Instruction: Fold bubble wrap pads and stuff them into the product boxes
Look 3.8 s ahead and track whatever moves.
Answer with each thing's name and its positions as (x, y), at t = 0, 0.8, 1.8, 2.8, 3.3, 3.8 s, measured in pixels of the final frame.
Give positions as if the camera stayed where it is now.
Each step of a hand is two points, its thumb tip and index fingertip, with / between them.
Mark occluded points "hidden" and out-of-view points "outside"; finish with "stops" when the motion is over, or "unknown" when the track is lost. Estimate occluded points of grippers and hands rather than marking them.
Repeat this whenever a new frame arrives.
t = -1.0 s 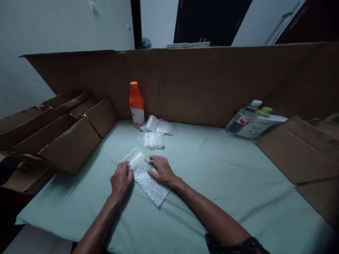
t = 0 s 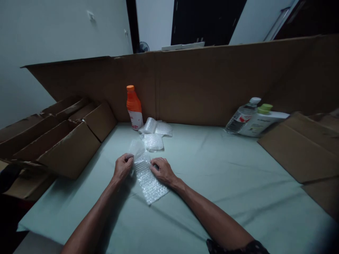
long bubble wrap strip: (145, 173) (146, 169) (146, 158) (126, 185) (132, 183) (131, 184)
left hand: (132, 159)/(135, 158) (131, 163)/(132, 160) (122, 161)/(120, 162) (97, 195)/(97, 187) (103, 198)/(106, 194) (94, 196)/(99, 187)
right hand: (151, 167)/(151, 168) (153, 165)/(152, 165) (161, 154)/(161, 155) (149, 168)/(145, 164) (163, 175)/(160, 169) (159, 170)/(161, 172)

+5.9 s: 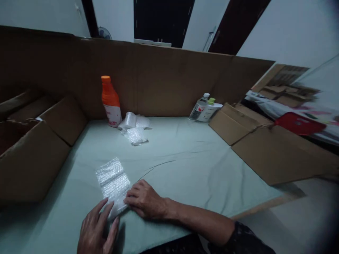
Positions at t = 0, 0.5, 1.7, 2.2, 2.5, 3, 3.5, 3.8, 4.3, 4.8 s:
long bubble wrap strip: (114, 186) (116, 190) (116, 199) (119, 202) (121, 204) (123, 206) (127, 207) (128, 207) (129, 205) (132, 199)
cardboard box with bubble-wrapped contents: (234, 123) (234, 123) (234, 123) (234, 123) (242, 123) (230, 128) (172, 142) (163, 140) (158, 142) (157, 145)
left hand: (114, 220)/(113, 205) (114, 207)/(112, 198) (111, 206)/(108, 192) unknown
right hand: (127, 207)/(125, 204) (131, 208)/(125, 199) (129, 205)/(117, 203) (189, 148)/(188, 142) (238, 115)/(243, 118) (225, 123)/(226, 128) (177, 155)/(169, 159) (175, 156)/(168, 159) (175, 160)/(167, 160) (178, 152)/(177, 154)

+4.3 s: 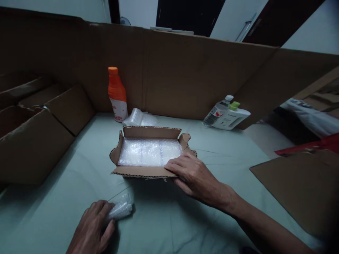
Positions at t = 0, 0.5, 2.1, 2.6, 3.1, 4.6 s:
long bubble wrap strip: (119, 209) (121, 203) (161, 172) (146, 179) (137, 183) (128, 180)
cardboard box with bubble-wrapped contents: (151, 153) (146, 153) (237, 139) (244, 137) (253, 134) (253, 134)
cardboard box with red snack packets: (32, 145) (32, 145) (32, 145) (32, 145) (32, 145) (128, 181)
left hand: (112, 217)/(115, 209) (117, 211)/(119, 204) (164, 177)/(162, 173) (146, 182)/(146, 178) (128, 194)/(133, 183) (82, 230)/(95, 226)
right hand: (175, 174)/(166, 171) (180, 164)/(179, 166) (259, 140)/(263, 138) unknown

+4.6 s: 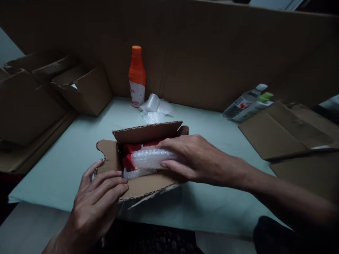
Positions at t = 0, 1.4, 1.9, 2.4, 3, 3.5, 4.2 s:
long bubble wrap strip: (153, 157) hidden hidden hidden (184, 146) stops
cardboard box with red snack packets: (146, 162) (154, 161) (189, 160) (232, 159) (257, 145) (263, 133) (243, 129)
left hand: (117, 190)/(129, 188) (128, 193)/(126, 190) unknown
right hand: (165, 161)/(158, 152) (187, 170)/(183, 165) unknown

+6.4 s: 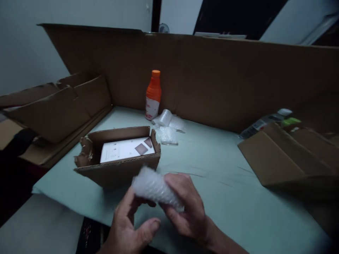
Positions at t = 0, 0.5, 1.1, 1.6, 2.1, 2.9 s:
long bubble wrap strip: (157, 189) (144, 170) (93, 145) (95, 149) (96, 152) (150, 131)
cardboard box with white product carton: (121, 157) (121, 157) (136, 155) (132, 155) (128, 157) (167, 145)
left hand: (151, 213)/(146, 186) (104, 199)/(91, 176) (89, 168)/(88, 163) (89, 170)/(85, 161) (99, 176)/(92, 165) (154, 166)/(146, 153)
right hand: (168, 200)/(170, 179) (154, 177)/(145, 158) (90, 139)/(99, 140) (87, 151)/(94, 149) (170, 148)/(169, 143) (203, 180)/(206, 167)

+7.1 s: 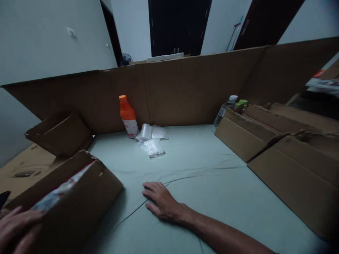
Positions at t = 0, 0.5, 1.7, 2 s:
cardboard box with white and blue snack bags: hidden (99, 196) (123, 163) (125, 163)
bubble wrap sheet: (154, 148) (154, 148) (186, 148) (189, 176)
right hand: (148, 206)/(142, 194) (155, 208)/(146, 186) (183, 144)/(180, 148) (183, 155)/(181, 156)

